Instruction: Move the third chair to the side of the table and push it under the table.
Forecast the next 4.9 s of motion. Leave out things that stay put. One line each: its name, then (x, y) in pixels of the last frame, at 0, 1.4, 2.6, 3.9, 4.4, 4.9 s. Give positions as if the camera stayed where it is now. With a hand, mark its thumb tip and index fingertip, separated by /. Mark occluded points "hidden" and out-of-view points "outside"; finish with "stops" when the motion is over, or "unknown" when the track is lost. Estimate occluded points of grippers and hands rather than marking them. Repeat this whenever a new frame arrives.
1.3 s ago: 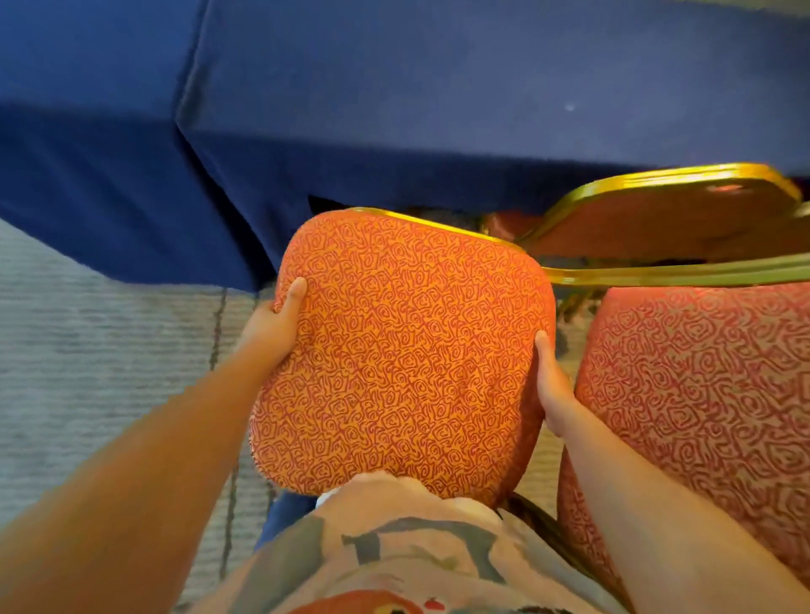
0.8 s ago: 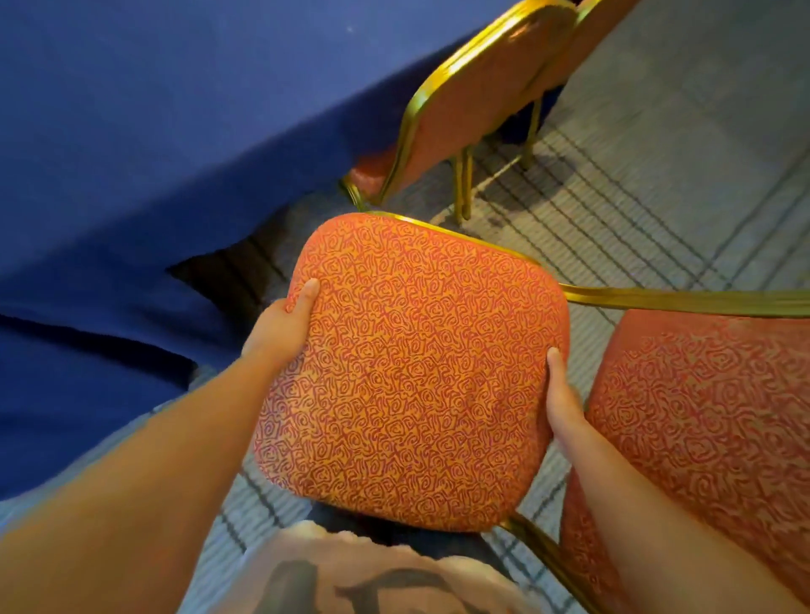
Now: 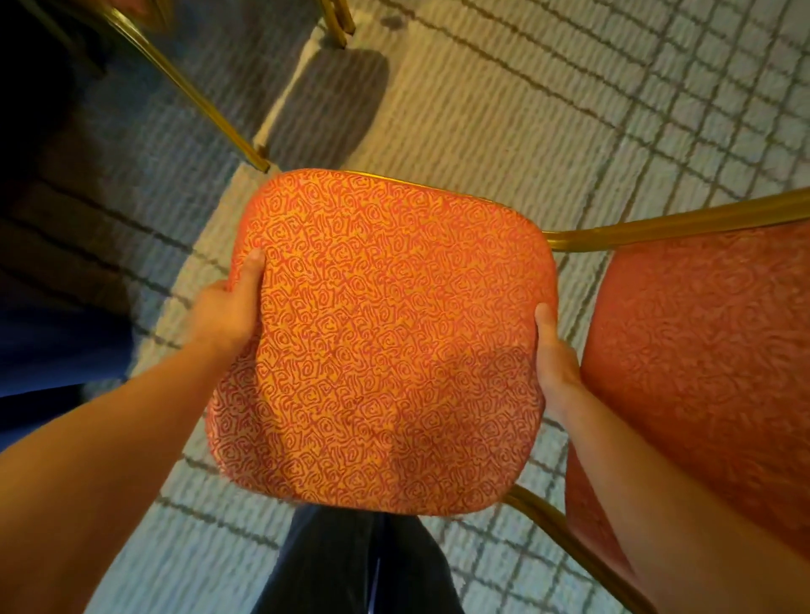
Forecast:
orange banquet chair with gold frame: (462, 354) (485, 343) (485, 343) (486, 334) (470, 330) (469, 327)
left hand: (254, 249)/(257, 291) (371, 307)/(352, 292) outside (700, 523)/(716, 544) (665, 544)/(629, 561) (643, 519)/(607, 556)
right hand: (541, 302)/(515, 334) (513, 355)/(517, 344) outside outside (752, 311)/(726, 270) (715, 291)/(701, 265)

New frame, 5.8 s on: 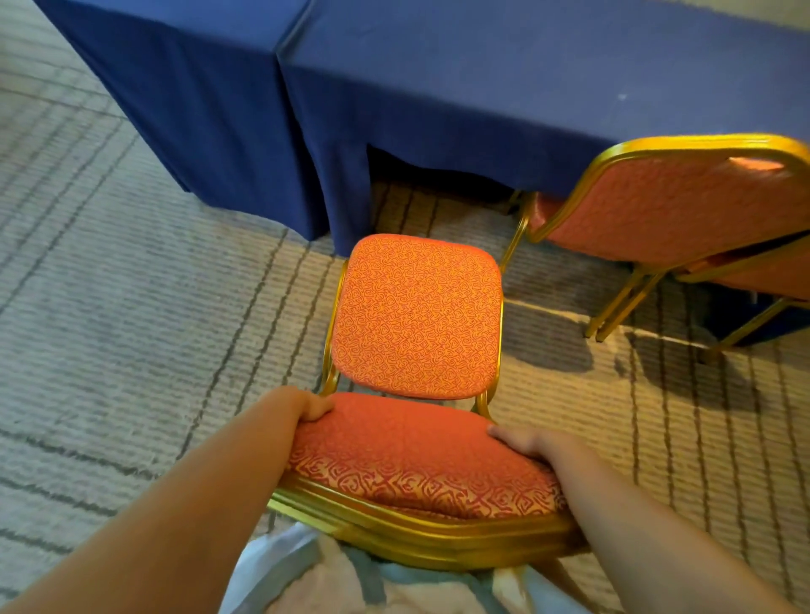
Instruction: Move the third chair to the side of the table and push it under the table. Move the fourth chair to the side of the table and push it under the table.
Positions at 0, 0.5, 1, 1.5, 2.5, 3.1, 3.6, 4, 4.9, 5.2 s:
orange banquet chair with gold frame: (414, 367) (421, 315) (419, 264) (432, 262) (434, 250) (450, 203) (461, 197) (461, 197) (461, 197) hidden
left hand: (334, 400)/(307, 409) (344, 311)/(321, 325) (352, 218)/(333, 228) (390, 144)/(372, 143) (410, 119)/(392, 128) (444, 52)/(432, 92) (449, 72)/(436, 62) (490, 92)/(498, 62) outside outside
right hand: (486, 425)/(496, 442) (480, 344)/(492, 371) (475, 263)/(481, 286) (495, 189)/(501, 206) (502, 160)/(510, 179) (531, 100)/(519, 124) (531, 108)/(532, 107) (555, 130)/(558, 132) outside outside

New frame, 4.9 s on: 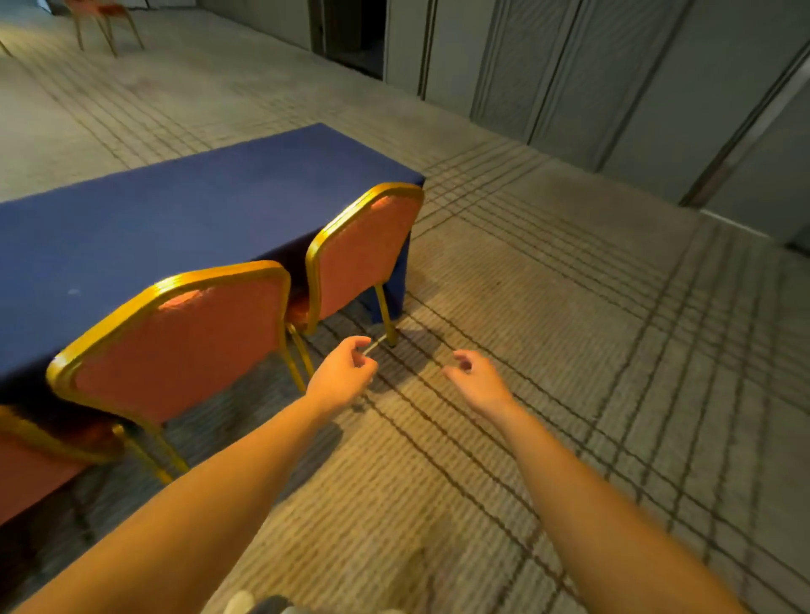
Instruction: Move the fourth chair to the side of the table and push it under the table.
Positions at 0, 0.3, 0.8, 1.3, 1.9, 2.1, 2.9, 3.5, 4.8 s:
left hand: (373, 359)/(369, 340) (474, 331)/(469, 316) (538, 227)/(535, 224) (541, 159)/(534, 161) (479, 113)/(471, 116) (453, 99)/(447, 103) (375, 53)/(368, 57) (300, 24)/(294, 29) outside
right hand: (441, 370)/(449, 358) (528, 361)/(534, 356) (580, 249)/(588, 247) (575, 167)/(580, 166) (507, 109)/(507, 108) (481, 92)/(482, 91) (393, 56)/(391, 58) (317, 26)/(316, 27) outside

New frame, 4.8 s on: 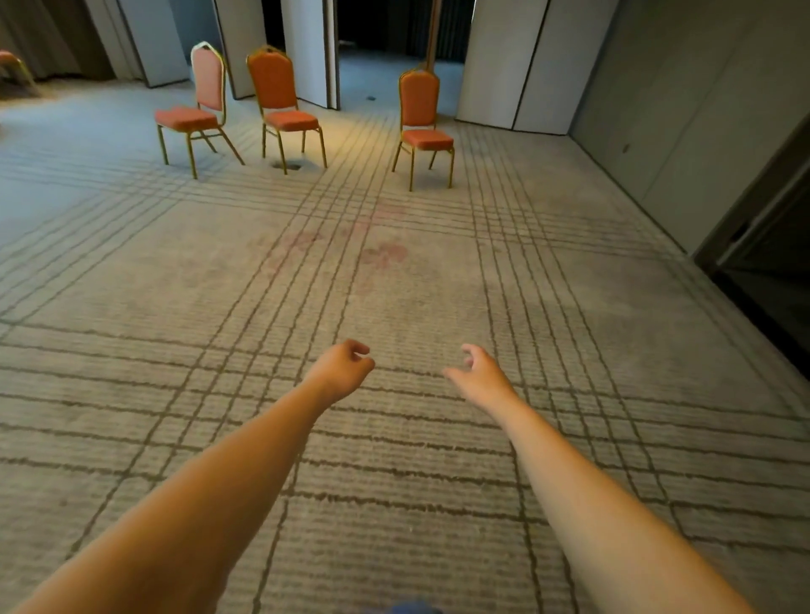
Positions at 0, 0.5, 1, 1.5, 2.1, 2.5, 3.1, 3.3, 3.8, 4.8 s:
left hand: (372, 357)/(365, 351) (400, 241)/(395, 241) (414, 187)/(409, 189) (425, 145)/(423, 147) (447, 117)/(443, 119) (450, 109)/(447, 112) (455, 93)/(452, 95) (453, 86)/(449, 88) (439, 87)/(435, 90) (431, 96)/(428, 99)
right hand: (440, 364)/(460, 345) (446, 249)/(460, 244) (452, 187)/(462, 186) (454, 145)/(462, 147) (469, 115)/(474, 117) (471, 107)/(475, 109) (468, 93)/(471, 95) (467, 85)/(468, 86) (450, 82)/(450, 83) (427, 90)/(422, 93)

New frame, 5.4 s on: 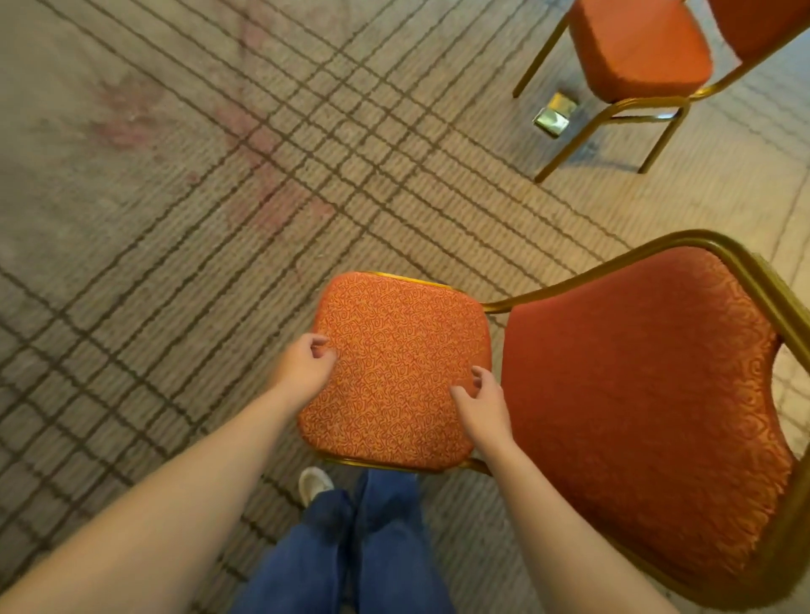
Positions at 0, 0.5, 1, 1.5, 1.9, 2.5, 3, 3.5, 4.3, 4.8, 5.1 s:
orange banquet chair with gold frame: (443, 373) (443, 373) (443, 373) (438, 367) (436, 367) (438, 366) (447, 346) (498, 340) (509, 302) (425, 189) (385, 63)
left hand: (333, 352)/(326, 342) (317, 355)/(309, 345) (324, 327)/(307, 333) (301, 318)/(297, 345) (302, 317)/(297, 348) (306, 313)/(304, 337) (288, 294)/(288, 320) (276, 243)/(275, 285) (247, 172)/(254, 264) (156, 43)/(186, 154) outside/(133, 7)
right hand: (454, 384)/(472, 364) (443, 370)/(459, 356) (463, 353)/(490, 338) (489, 340)/(483, 349) (487, 340)/(479, 348) (483, 336)/(472, 348) (502, 310)/(491, 330) (573, 259)/(563, 301) (586, 207)/(565, 256) (501, 96)/(494, 155) outside/(472, 41)

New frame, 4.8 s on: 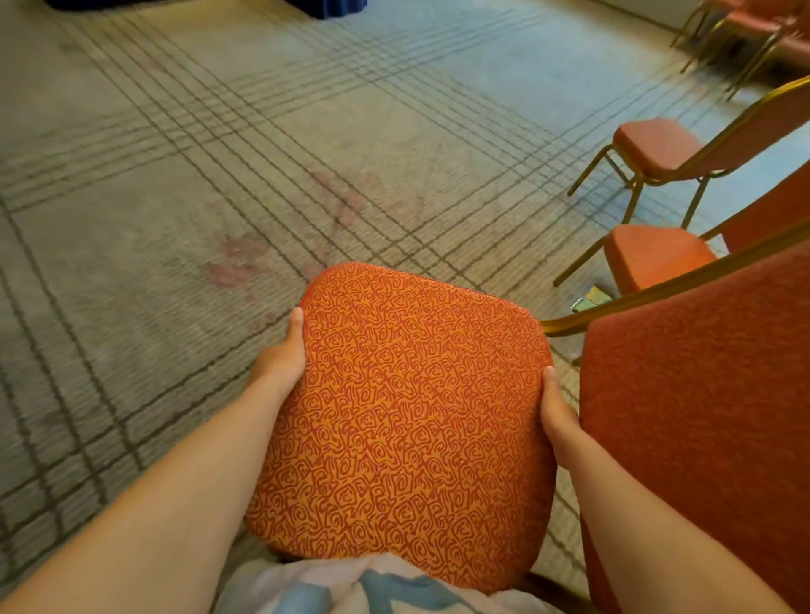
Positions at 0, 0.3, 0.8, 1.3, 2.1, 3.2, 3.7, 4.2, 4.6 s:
orange banquet chair with gold frame: (475, 430) (454, 326) (482, 205) (484, 136) (486, 42) outside outside outside outside
left hand: (299, 310)/(289, 363) (292, 202)/(286, 262) (355, 124)/(348, 182) (381, 71)/(370, 128) outside/(403, 35) outside outside outside outside
right hand: (545, 367)/(536, 397) (530, 269)/(523, 307) (535, 158)/(532, 199) (520, 113)/(517, 150) (519, 22)/(516, 56) outside outside outside outside

